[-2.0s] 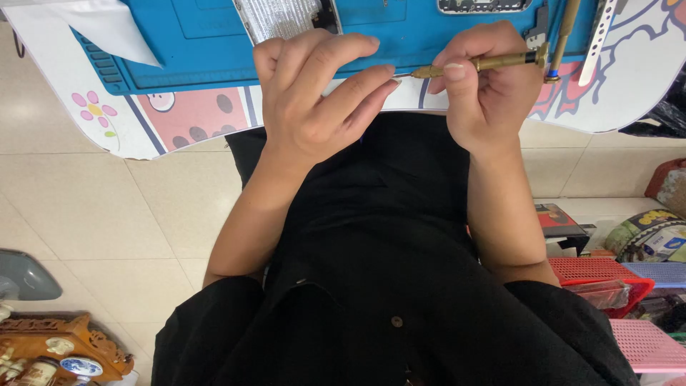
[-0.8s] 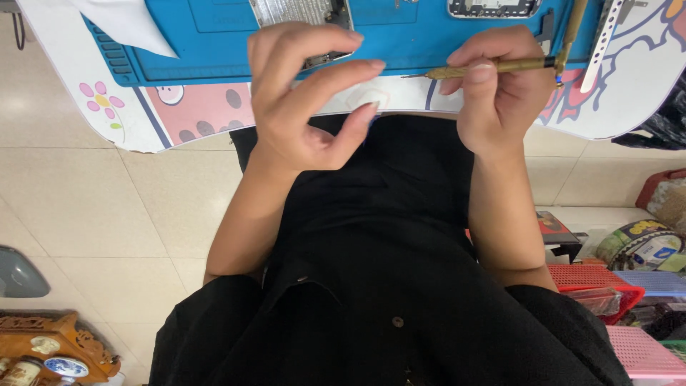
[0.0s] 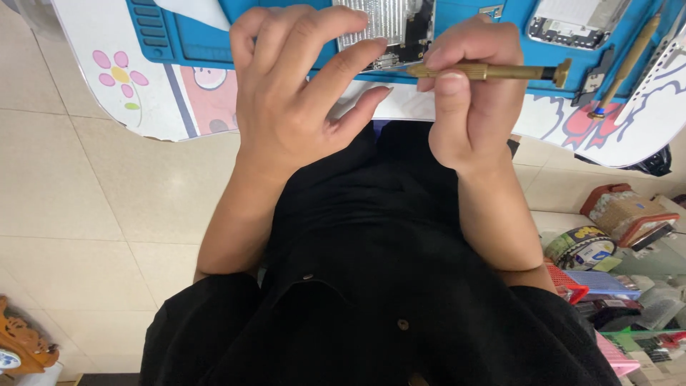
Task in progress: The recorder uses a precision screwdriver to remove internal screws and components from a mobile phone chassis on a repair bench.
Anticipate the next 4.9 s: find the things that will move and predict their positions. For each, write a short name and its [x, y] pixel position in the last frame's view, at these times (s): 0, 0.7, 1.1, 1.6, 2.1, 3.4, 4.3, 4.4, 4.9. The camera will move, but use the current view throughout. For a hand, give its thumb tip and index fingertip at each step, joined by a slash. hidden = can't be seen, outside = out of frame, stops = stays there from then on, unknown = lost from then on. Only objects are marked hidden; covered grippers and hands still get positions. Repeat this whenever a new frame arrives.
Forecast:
brass precision screwdriver with black band: [485, 72] [453, 68] [460, 52] [439, 54] [430, 60] [404, 64] [379, 80] [380, 87] [383, 97]
left hand: [371, 93]/[370, 53] [365, 93]/[364, 39] [363, 94]/[360, 36] [364, 90]/[356, 38] [359, 90]/[356, 37] [366, 87]/[358, 47] [373, 92]/[361, 52] stops
right hand: [447, 73]/[448, 52] [407, 62]/[418, 48] [413, 55]/[422, 37] [375, 63]/[407, 38] [368, 76]/[398, 41] [371, 81]/[398, 38] [359, 96]/[381, 39] [376, 95]/[409, 85] [349, 99]/[409, 97]

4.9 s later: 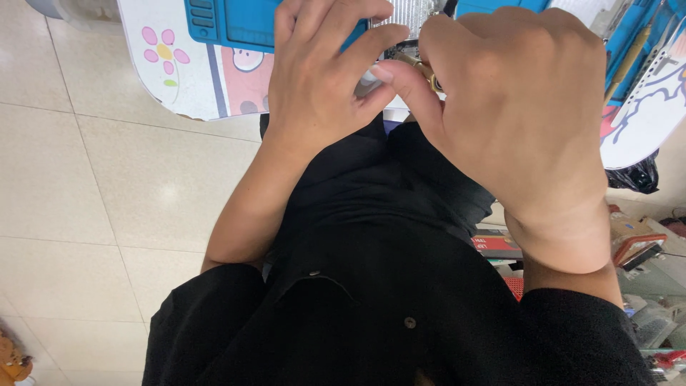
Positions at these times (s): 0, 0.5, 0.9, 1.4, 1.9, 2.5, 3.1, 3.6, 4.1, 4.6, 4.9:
brass precision screwdriver with black band: [420, 70] [417, 77] [417, 80] [418, 75] [419, 70] [423, 66] [436, 60] [409, 81] [386, 100] [432, 85] [463, 67]
left hand: [390, 76]/[397, 36] [392, 70]/[397, 34] [387, 80]/[396, 44] [388, 76]/[393, 44] [394, 81]/[395, 46] [393, 78]/[393, 41] [395, 80]/[393, 41] [398, 78]/[398, 39] [419, 75]/[405, 28] [409, 62]/outside [408, 64]/[403, 4]
right hand: [388, 72]/[446, 68] [393, 83]/[446, 82] [401, 76]/[434, 70] [396, 77]/[424, 69] [397, 83]/[420, 45] [407, 76]/[442, 62] [411, 58]/[447, 40] [406, 82]/[426, 69] [376, 97]/[403, 93] [385, 75]/[450, 87] [413, 61]/[453, 52]

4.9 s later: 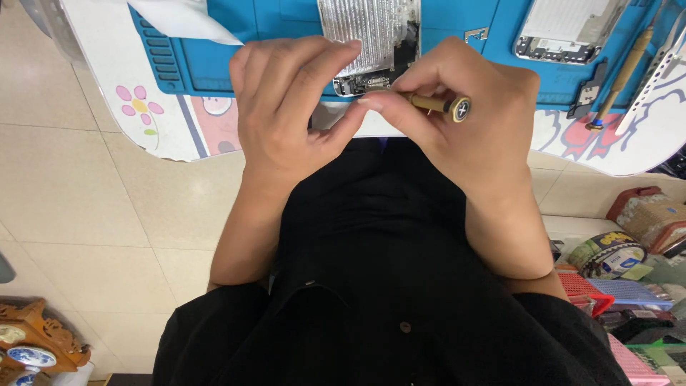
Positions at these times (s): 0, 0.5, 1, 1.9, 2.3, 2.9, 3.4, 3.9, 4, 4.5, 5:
brass precision screwdriver with black band: [423, 102] [462, 92] [457, 89] [435, 75] [432, 70] [426, 72] [422, 75] [377, 83] [373, 93] stops
left hand: [372, 96]/[351, 46] [379, 103]/[353, 65] [373, 107]/[357, 89] [334, 96]/[313, 91] [337, 95]/[314, 89] [342, 95]/[321, 96] [343, 96]/[322, 97] [345, 92]/[324, 92] [346, 96]/[325, 96] [319, 86]/[304, 95] [283, 62]/[266, 65]
right hand: [371, 98]/[412, 87] [445, 68]/[470, 79] [451, 71]/[468, 79] [418, 72]/[404, 65] [416, 70]/[406, 62] [407, 71]/[403, 63] [396, 69]/[396, 67] [361, 98]/[376, 85] [357, 100]/[372, 91] [350, 92]/[374, 69] [364, 109]/[399, 96]

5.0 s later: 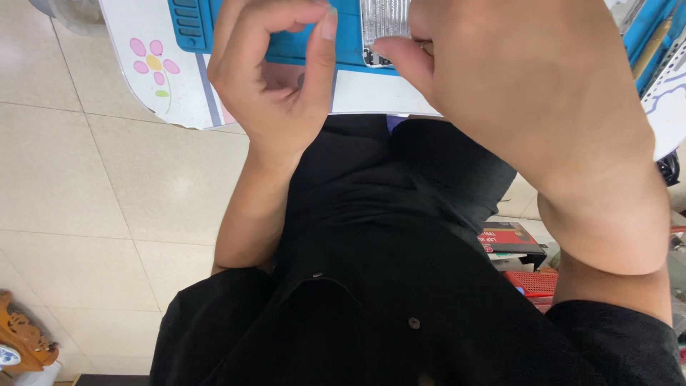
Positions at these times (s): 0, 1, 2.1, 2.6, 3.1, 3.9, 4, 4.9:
brass precision screwdriver with black band: [427, 47] hidden [425, 44] [447, 13] [462, 21] [480, 17] [480, 23] [467, 30]
left hand: [331, 14]/[318, 12] [370, 87]/[367, 69] [372, 72]/[375, 48] stops
right hand: [413, 64]/[451, 49] [370, 64]/[416, 4] [407, 57]/[438, 39] [442, 35]/[445, 28] [432, 27]/[435, 27] [481, 13]/[477, 19] [463, 27]/[462, 26] [437, 30]/[445, 31]

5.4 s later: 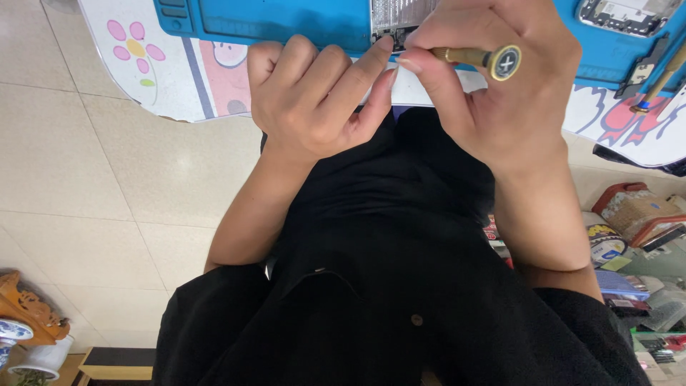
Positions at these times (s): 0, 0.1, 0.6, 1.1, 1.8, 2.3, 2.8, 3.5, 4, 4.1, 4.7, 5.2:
brass precision screwdriver with black band: [456, 55] [452, 50] hidden hidden hidden hidden [427, 80] [467, 57] [515, 32] [502, 36] [489, 36] [486, 38]
left hand: [382, 64]/[385, 36] [381, 66]/[385, 38] [378, 68]/[382, 41] [378, 71]/[379, 47] [376, 68]/[380, 45] [378, 71]/[375, 54] [374, 81]/[374, 53] [343, 80]/[345, 52] [387, 68]/[385, 23] [405, 67]/[397, 30] [401, 64]/[380, 55] [401, 62]/[371, 65]
right hand: [414, 52]/[435, 46] [422, 66]/[433, 41] [445, 82]/[476, 68] [438, 70]/[460, 44] [449, 63]/[445, 41] [408, 84]/[433, 51] [413, 87]/[443, 86] [448, 56]/[459, 38] [519, 36]/[509, 19] [505, 38]/[495, 20] [494, 41]/[481, 24] [484, 40]/[476, 25]

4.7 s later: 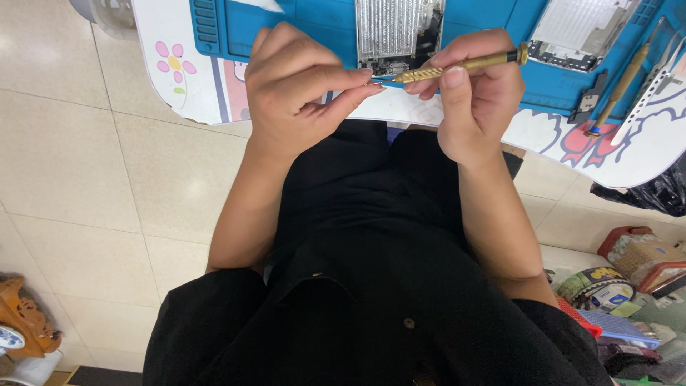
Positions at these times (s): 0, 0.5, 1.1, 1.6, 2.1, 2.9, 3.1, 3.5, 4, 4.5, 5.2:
brass precision screwdriver with black band: [452, 68] [451, 69] [451, 67] [465, 61] [459, 63] [463, 62] [466, 61] stops
left hand: [380, 86]/[362, 77] [381, 85]/[355, 85] [383, 85]/[355, 84] [385, 88]/[366, 60] [379, 78]/[363, 78] [367, 78]/[359, 80] [364, 75]/[358, 76] [368, 76]/[361, 79] [370, 73]/[362, 77] [375, 78]/[366, 77] [376, 79]/[367, 75]
right hand: [455, 71]/[447, 58] [448, 71]/[443, 59] [447, 68]/[441, 59] [461, 64]/[462, 51] [456, 65]/[455, 51] [461, 65]/[460, 50] [466, 64]/[467, 52] stops

